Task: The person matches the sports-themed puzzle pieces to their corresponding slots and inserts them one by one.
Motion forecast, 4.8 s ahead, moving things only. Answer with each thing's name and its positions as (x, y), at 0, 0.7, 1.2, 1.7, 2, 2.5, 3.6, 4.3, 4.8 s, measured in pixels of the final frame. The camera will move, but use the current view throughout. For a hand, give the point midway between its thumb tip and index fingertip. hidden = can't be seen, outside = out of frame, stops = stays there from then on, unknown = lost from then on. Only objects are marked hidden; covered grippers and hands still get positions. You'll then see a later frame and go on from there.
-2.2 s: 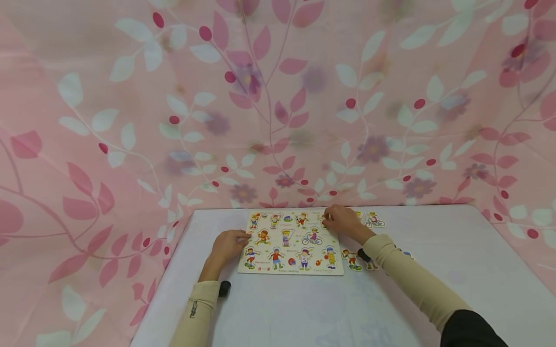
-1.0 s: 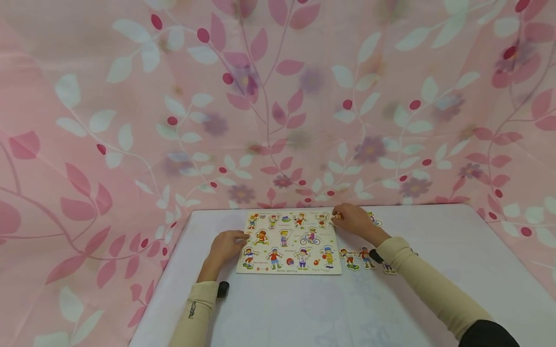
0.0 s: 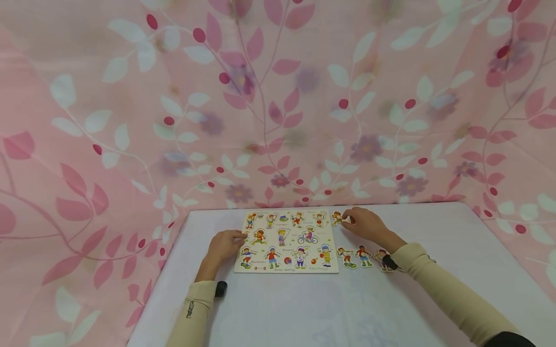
running child puzzle piece: (338, 218) (337, 218) (337, 217) (334, 215) (323, 215) (300, 221) (261, 235) stops
right hand: (342, 224) (339, 220) (338, 219) (335, 217) (323, 218) (297, 225) (263, 238) (257, 239) (265, 235)

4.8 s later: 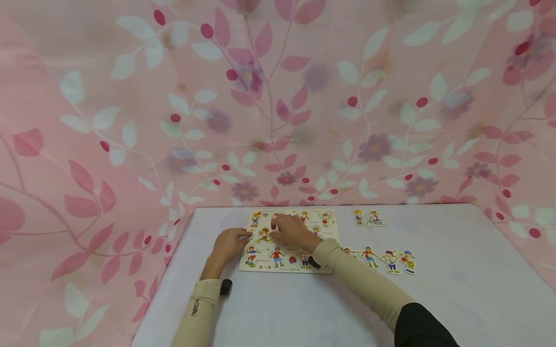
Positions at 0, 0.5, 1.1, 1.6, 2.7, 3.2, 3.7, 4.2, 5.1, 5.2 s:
child with bat puzzle piece: (358, 217) (358, 217) (358, 217) (358, 217) (358, 217) (361, 215) (360, 216) (349, 216) (319, 216) (316, 217)
right hand: (270, 234) (286, 236) (305, 230) (326, 225) (355, 217) (358, 218) (358, 217) (347, 218) (315, 219) (312, 220)

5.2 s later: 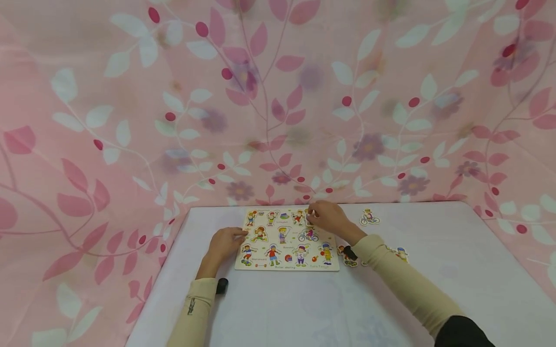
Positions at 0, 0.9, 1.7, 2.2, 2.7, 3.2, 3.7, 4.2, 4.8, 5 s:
child with bat puzzle piece: (311, 215) (285, 230) (283, 233) stops
right hand: (307, 218) (283, 233) (279, 234) (288, 230) (304, 226) (324, 221) (344, 218) (359, 215) (367, 217) (368, 218)

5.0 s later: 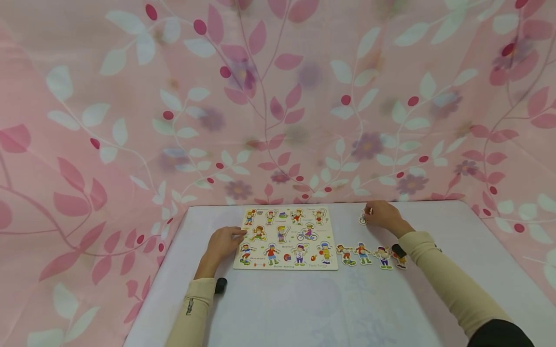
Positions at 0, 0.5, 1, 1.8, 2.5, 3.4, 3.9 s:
cyclist puzzle piece: (368, 216) (369, 216) (362, 217) (336, 222) (312, 231) (307, 232) (308, 232)
right hand: (366, 217) (366, 218) (361, 217) (334, 223) (312, 231) (305, 234) (306, 232)

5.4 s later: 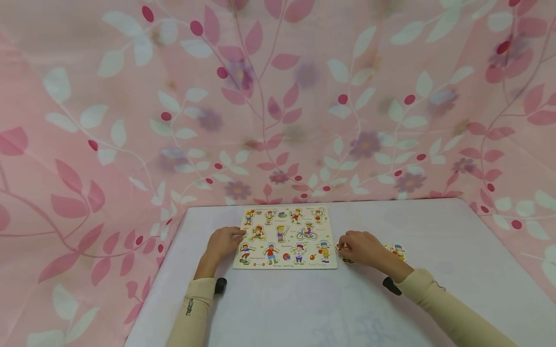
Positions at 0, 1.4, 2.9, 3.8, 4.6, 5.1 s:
skateboarder puzzle piece: (344, 253) (340, 251) (259, 251) (245, 253) stops
right hand: (339, 253) (337, 251) (255, 251) (243, 252) (248, 249) (265, 255)

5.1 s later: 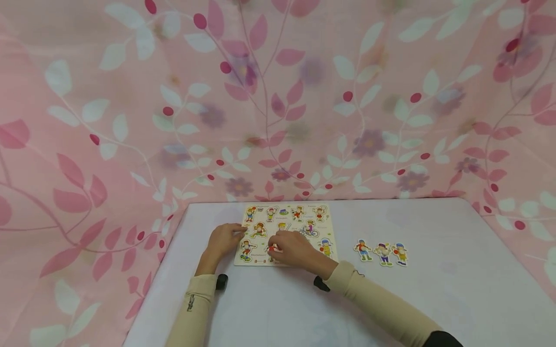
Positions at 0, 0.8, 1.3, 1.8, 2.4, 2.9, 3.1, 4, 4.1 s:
red-shirted roller skater puzzle piece: (363, 251) (363, 251) (363, 251) (363, 251) (363, 249) (351, 246) (345, 244) (309, 244) (304, 244)
right hand: (267, 252) (305, 250) (338, 243) (357, 247) (364, 252) (351, 248) (344, 247) (307, 248) (303, 249)

